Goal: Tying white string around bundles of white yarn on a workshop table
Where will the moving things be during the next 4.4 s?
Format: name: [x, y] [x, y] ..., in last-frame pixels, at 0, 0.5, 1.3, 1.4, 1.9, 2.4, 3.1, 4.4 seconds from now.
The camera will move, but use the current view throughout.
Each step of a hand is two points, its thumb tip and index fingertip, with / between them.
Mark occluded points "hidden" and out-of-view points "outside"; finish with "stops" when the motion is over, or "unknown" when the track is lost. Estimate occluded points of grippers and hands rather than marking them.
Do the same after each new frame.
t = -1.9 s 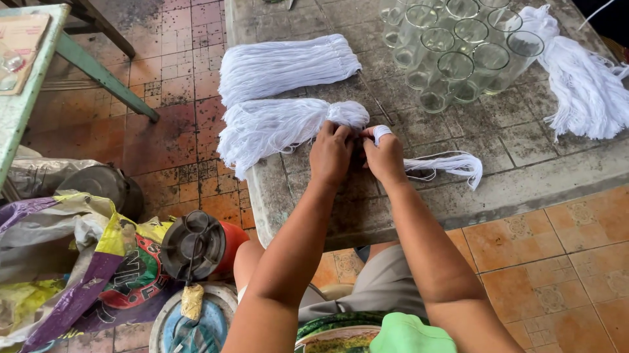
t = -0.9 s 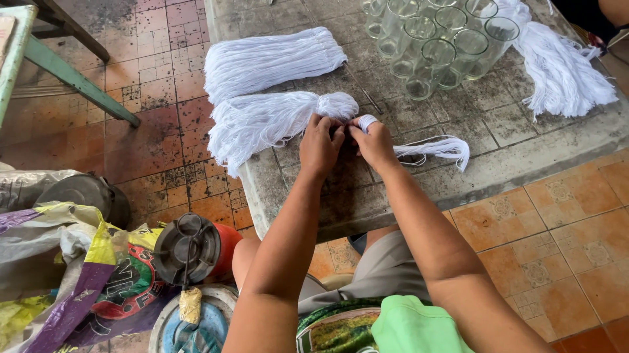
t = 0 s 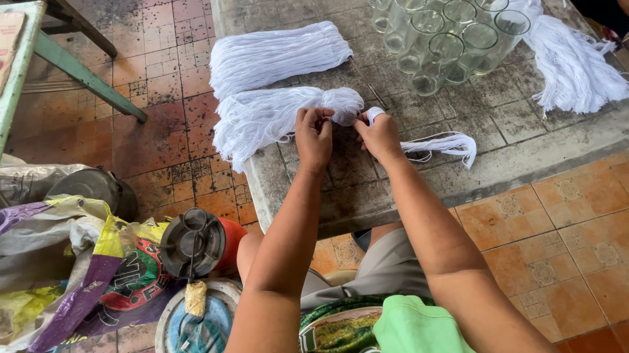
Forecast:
left hand: [326, 120]/[331, 115] [324, 119]/[328, 113] [315, 115]/[318, 110] [316, 116]/[320, 111] [326, 117]/[326, 108] [337, 119]/[333, 98] stops
right hand: [355, 123]/[356, 125] [355, 120]/[356, 125] [357, 118]/[360, 118] [362, 115]/[364, 113] [342, 111]/[345, 105] [359, 114]/[360, 115] [363, 110]/[365, 110] [362, 106]/[362, 108]

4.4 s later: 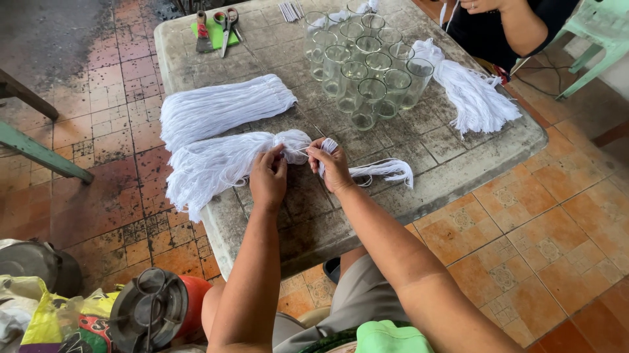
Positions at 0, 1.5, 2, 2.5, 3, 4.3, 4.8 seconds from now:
small hank of white string: [383, 169] [404, 188] [396, 199] [395, 199] [394, 202] [418, 200] [418, 194]
single white string strand: [298, 151] [359, 190] [345, 199] [320, 203] [328, 204] [326, 211] [319, 231]
left hand: [283, 158]/[282, 145] [325, 180]/[333, 162] [293, 213]/[293, 210] [218, 235]/[216, 233] [251, 228]/[244, 230] [239, 243]/[223, 224] [262, 219]/[253, 195]
right hand: [309, 147]/[310, 149] [394, 205]/[394, 205] [393, 177]/[393, 179] [394, 170]/[395, 173] [392, 172]/[393, 175] [429, 184]/[430, 164] [375, 194]/[385, 170]

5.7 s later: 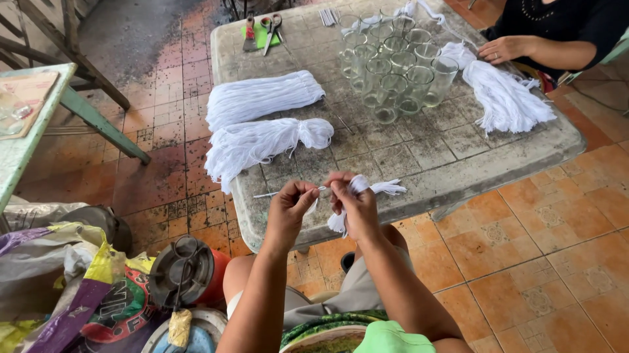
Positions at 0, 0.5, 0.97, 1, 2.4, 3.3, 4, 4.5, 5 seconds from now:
small hank of white string: [371, 188] [362, 192] [363, 191] [364, 191] [429, 162] [397, 158] [397, 160] [407, 164] [450, 180]
single white string strand: hidden hidden hidden hidden hidden hidden [325, 131] [373, 132] [382, 156]
left hand: [319, 190]/[318, 190] [309, 188]/[308, 188] [317, 192]/[314, 192] [317, 191]/[314, 191] [312, 146]/[311, 141] [292, 137]/[294, 133] [315, 143]/[308, 127] [313, 149]/[307, 128] [288, 142]/[293, 131]
right hand: [330, 189]/[332, 173] [322, 193]/[324, 191] [325, 189]/[325, 192] [325, 189]/[326, 191] [394, 104]/[401, 102] [331, 127]/[332, 126] [335, 132]/[335, 133] [438, 135]/[436, 133] [482, 154]/[489, 143]

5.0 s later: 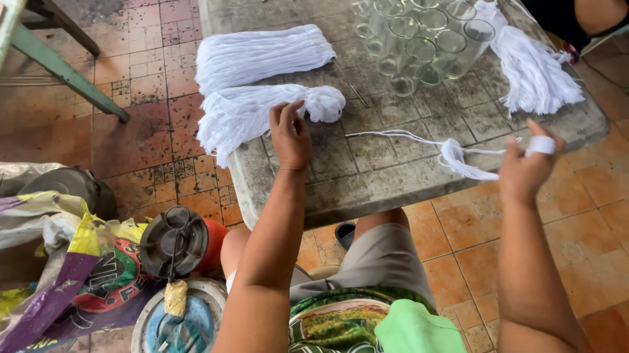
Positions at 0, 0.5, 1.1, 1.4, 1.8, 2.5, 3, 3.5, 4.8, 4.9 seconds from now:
small hank of white string: [472, 167] [446, 162] [433, 166] [429, 176] [430, 181] [424, 182] [509, 177] [411, 222] [440, 196] [440, 195]
single white string strand: [398, 134] [406, 137] [304, 179] [336, 183] [350, 187] [338, 182] [111, 210] [397, 208] [362, 175] [364, 175]
left hand: [295, 115]/[302, 103] [350, 140]/[343, 137] [215, 164]/[218, 165] [344, 186]/[344, 174] [345, 194]/[344, 189] [305, 176]/[307, 179] [15, 185]/[11, 183] [431, 129]/[428, 128] [264, 170]/[257, 175] [272, 172]/[266, 178]
right hand: [512, 141]/[523, 129] [368, 157]/[368, 122] [363, 172]/[362, 170] [352, 185]/[351, 181] [365, 184]/[356, 187] [378, 166]/[374, 165] [552, 118]/[549, 113] [405, 182]/[404, 179] [437, 141]/[437, 147] [437, 141]/[437, 147]

